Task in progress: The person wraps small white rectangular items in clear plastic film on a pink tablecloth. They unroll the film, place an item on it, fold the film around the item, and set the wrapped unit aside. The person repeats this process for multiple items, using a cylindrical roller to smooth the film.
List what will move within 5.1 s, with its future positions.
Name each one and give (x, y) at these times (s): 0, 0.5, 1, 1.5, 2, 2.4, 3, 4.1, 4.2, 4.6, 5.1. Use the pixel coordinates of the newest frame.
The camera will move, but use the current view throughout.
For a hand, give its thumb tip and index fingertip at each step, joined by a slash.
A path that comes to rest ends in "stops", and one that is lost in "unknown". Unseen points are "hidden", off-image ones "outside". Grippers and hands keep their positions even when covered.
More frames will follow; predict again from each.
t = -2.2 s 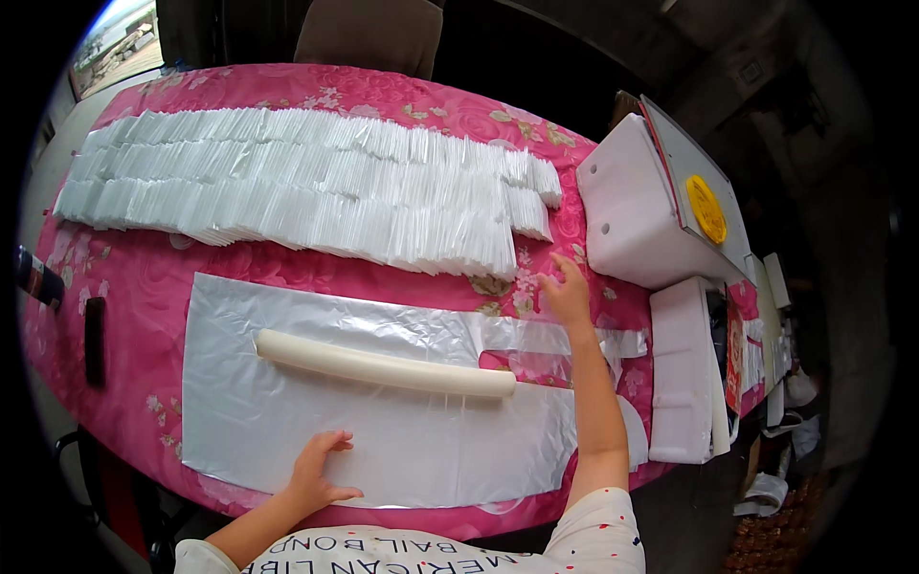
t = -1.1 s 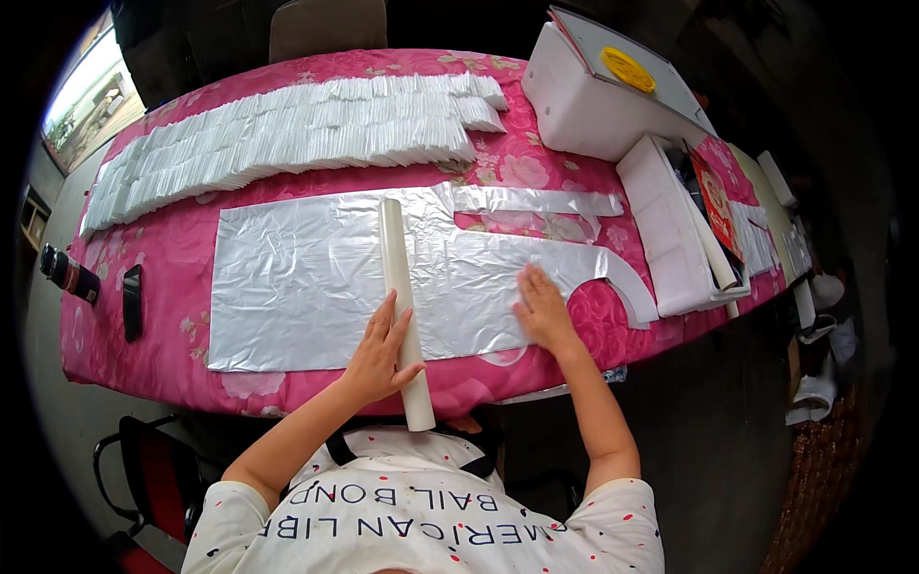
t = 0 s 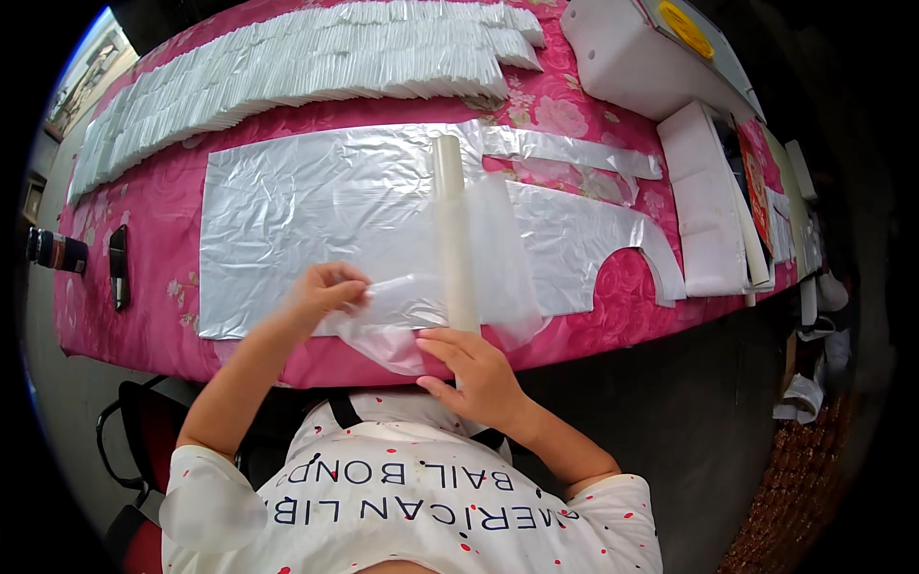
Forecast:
cream cylindrical roller: (458, 265) (456, 270) (457, 264) (457, 264) (457, 264) (457, 264) (457, 264) (448, 268) (417, 270) (278, 276) (224, 272)
translucent plastic apron: (424, 265) (354, 238) (357, 236) (511, 217) (450, 115) (338, 235) (337, 230) (337, 230) (316, 244) (277, 249) (234, 247)
left hand: (359, 285)/(364, 284) (310, 246)/(317, 214) (444, 279)/(441, 233) (445, 280)/(441, 237) (452, 280)/(449, 239) (461, 279)/(457, 238) (457, 280)/(451, 237) (389, 266)/(370, 206) (331, 262)/(308, 213) (219, 359)/(209, 329) (266, 381)/(228, 351)
right hand: (425, 376)/(431, 345) (456, 373)/(484, 361) (467, 299)/(481, 303) (579, 114)/(563, 104) (381, 105)/(374, 83) (240, 323)/(211, 294) (486, 152)/(508, 118) (448, 308)/(436, 257) (400, 320)/(385, 271) (298, 282)/(284, 249) (207, 267)/(204, 221)

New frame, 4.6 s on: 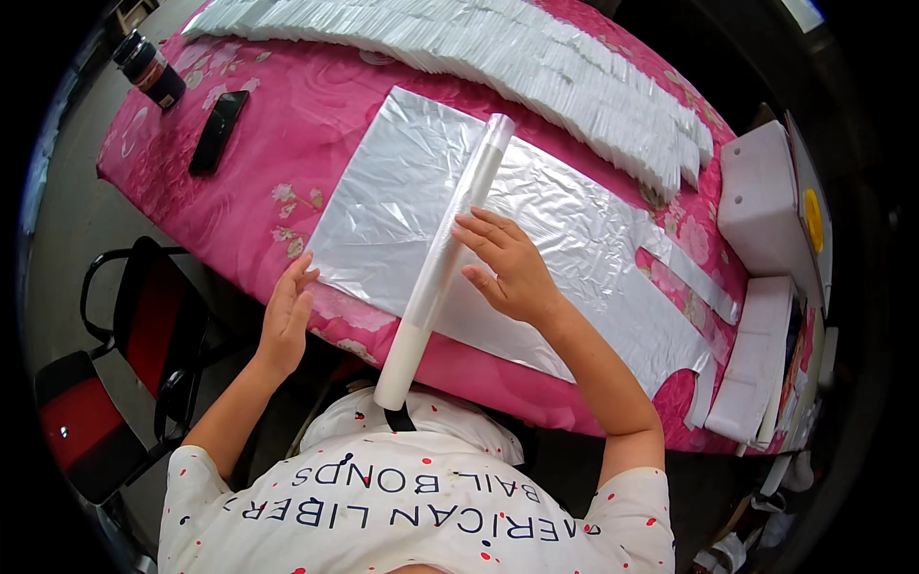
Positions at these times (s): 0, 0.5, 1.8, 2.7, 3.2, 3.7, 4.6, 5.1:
cream cylindrical roller: (442, 258) (364, 212) (471, 260) (441, 334) (470, 395) (509, 323) (635, 286) (542, 270)
translucent plastic apron: (448, 230) (378, 190) (498, 234) (488, 306) (571, 301) (550, 280) (542, 283) (520, 290)
left hand: (308, 294)/(309, 255) (345, 337)/(315, 286) (424, 320)/(429, 321) (386, 385)/(391, 397) (378, 405)/(380, 376) (479, 393)/(514, 359) (478, 408)/(518, 356) (478, 416)/(511, 374)
right hand: (457, 274)/(452, 232) (340, 193)/(364, 146) (447, 256)/(457, 242) (578, 244)/(575, 248) (655, 255)/(651, 259) (605, 221)/(605, 218) (631, 316)/(651, 291) (557, 291)/(559, 259)

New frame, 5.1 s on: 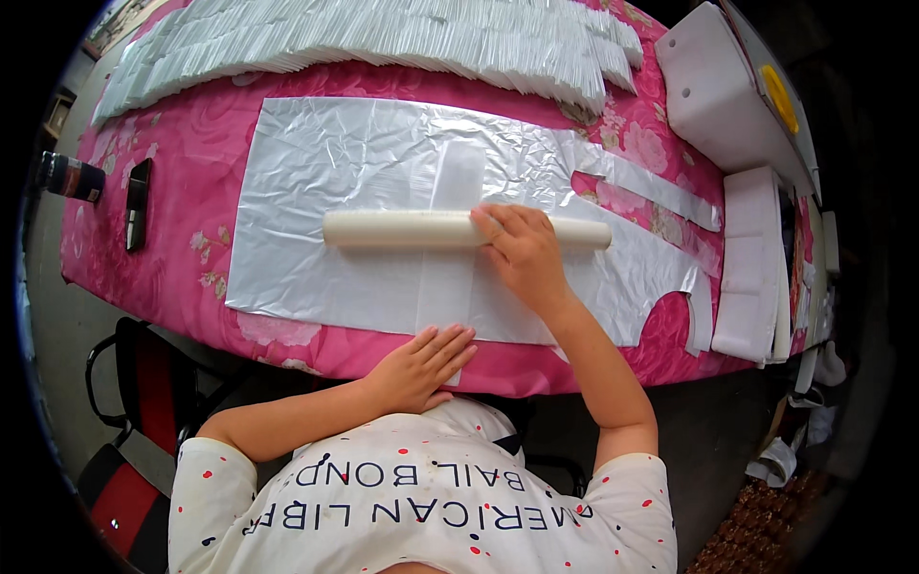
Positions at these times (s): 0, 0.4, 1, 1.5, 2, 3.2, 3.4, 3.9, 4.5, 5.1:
cream cylindrical roller: (467, 230) (481, 155) (480, 162) stops
translucent plastic apron: (449, 258) (450, 268) (444, 329) (461, 234) (459, 229) (447, 256) (448, 256) (449, 259) (440, 253) (543, 193)
left hand: (450, 398)/(471, 347) (417, 389)/(442, 372) (428, 381)/(443, 293) (429, 291)/(419, 227) (449, 304)/(449, 247) (426, 273)/(409, 224) (429, 270)/(404, 214) (475, 302)/(454, 224) (380, 321)/(386, 297) (322, 387)/(326, 392)
right hand: (491, 247)/(479, 213) (489, 235)/(466, 205) (466, 313)/(449, 288) (472, 264)/(470, 275) (473, 271)/(484, 237) (464, 267)/(466, 280) (462, 263)/(469, 281) (464, 263)/(468, 278) (431, 264)/(442, 224) (316, 380)/(299, 351)

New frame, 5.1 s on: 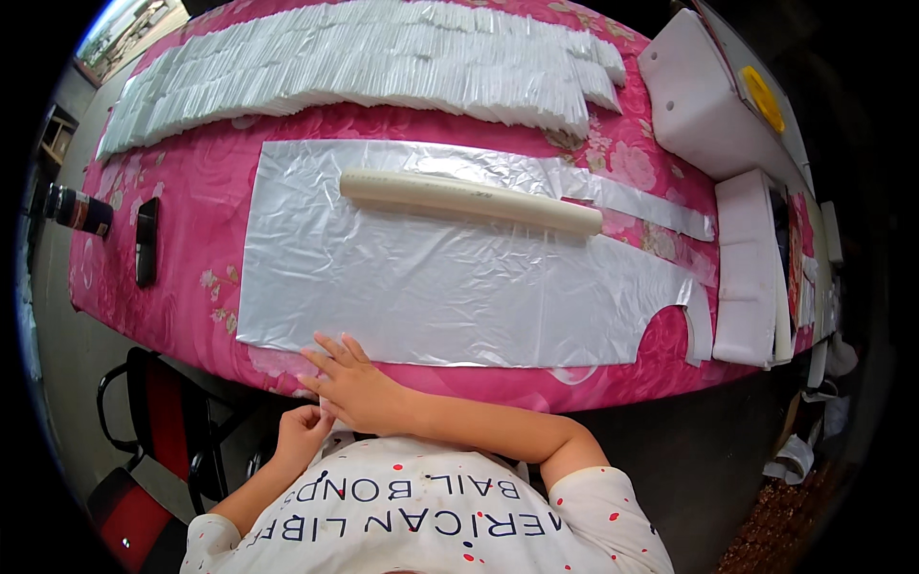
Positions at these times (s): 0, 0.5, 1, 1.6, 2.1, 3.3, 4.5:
cream cylindrical roller: (472, 199) (472, 199) (472, 199) (480, 285) (525, 306) (515, 305) (533, 311)
translucent plastic apron: (532, 221) (600, 176) (632, 157) stops
translucent plastic apron: (445, 265) (445, 265) (445, 265) (445, 265) (481, 270) (395, 263) (417, 255)
left hand: (330, 415)/(334, 420) (364, 381)/(365, 350) (377, 385)/(381, 353) (487, 350)/(503, 283) (520, 359)/(533, 291) (286, 274)/(292, 259) (508, 314)/(513, 267)
right hand: (324, 408)/(306, 382) (610, 180)/(604, 182) (569, 196)/(578, 169) (550, 337)/(556, 300) (690, 310)/(698, 300) (505, 413)/(529, 401) (533, 268)/(540, 285)

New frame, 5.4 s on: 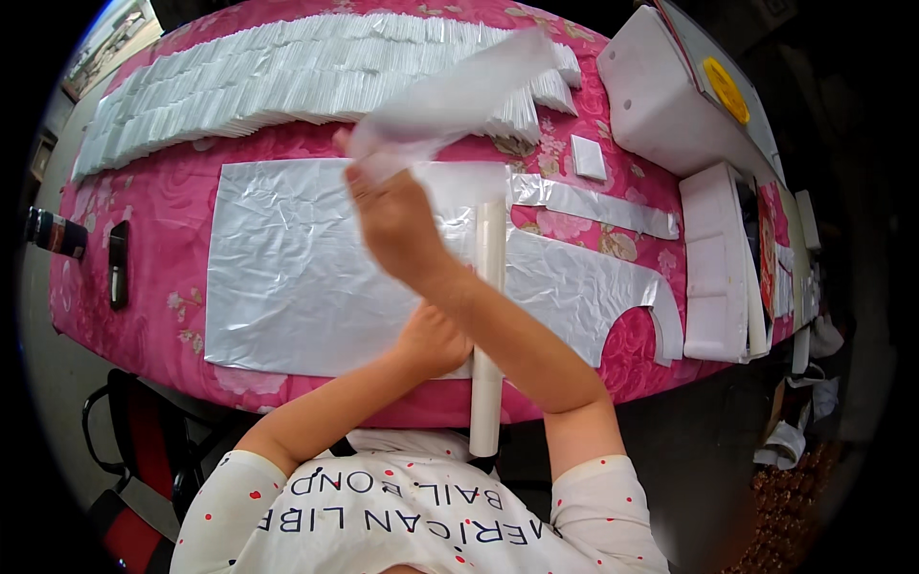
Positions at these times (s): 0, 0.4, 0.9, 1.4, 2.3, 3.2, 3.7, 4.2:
cream cylindrical roller: (488, 324) (488, 324) (490, 322) (414, 308) (247, 284) (308, 304) (321, 371) (322, 372)
translucent plastic apron: (438, 143) (373, 266) (379, 268) (380, 271) (269, 255) (329, 267) (347, 325) (353, 323)
left hand: (475, 325)/(474, 280) (474, 323)/(478, 277) (453, 189)/(473, 201) (324, 230)/(352, 225) (270, 400)/(226, 362) (283, 383)/(296, 368) (285, 426)/(319, 435) (292, 439)/(316, 432)
right hand: (365, 171)/(357, 148) (267, 312)/(265, 270) (500, 331)/(503, 297) (366, 370)/(351, 333) (222, 267)/(225, 218) (272, 295)/(294, 277) (407, 220)/(408, 218) (413, 221)/(417, 225)

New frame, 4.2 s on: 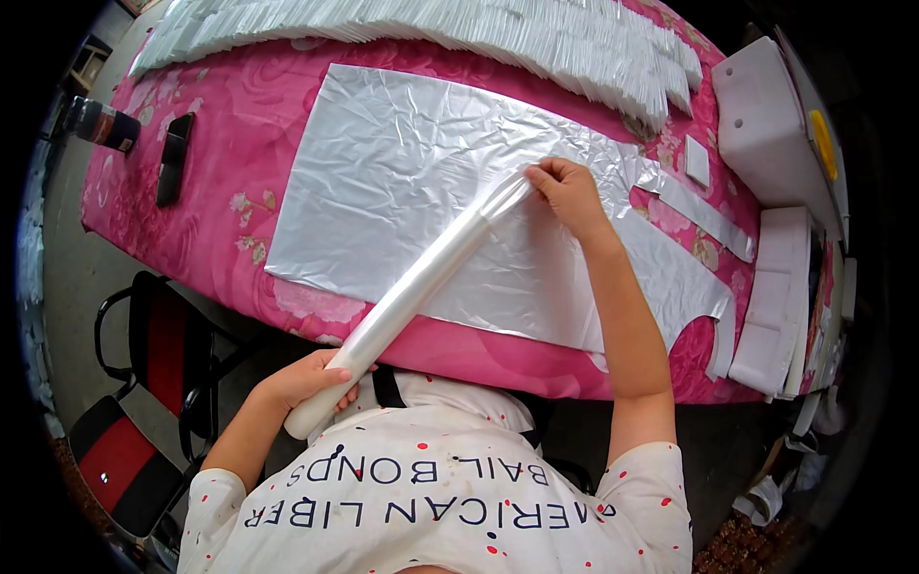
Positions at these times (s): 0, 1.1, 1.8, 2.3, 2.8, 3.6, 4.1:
cream cylindrical roller: (393, 309) (489, 260) (617, 218) (512, 249) (507, 155) (505, 174) (505, 174)
translucent plastic apron: (435, 263) (516, 227) (496, 237) (487, 262) (487, 261) (480, 334) (503, 229)
left hand: (351, 377)/(372, 371) (458, 367)/(488, 308) (452, 382)/(496, 330) (465, 368)/(500, 348) (447, 375)/(485, 359) (461, 321)/(489, 282) (490, 317)/(499, 256)
right hand: (529, 172)/(530, 177) (572, 147)/(570, 147) (618, 265)/(630, 229) (540, 264)/(523, 236) (526, 218)/(508, 187) (510, 308)/(502, 288) (508, 258)/(514, 272)

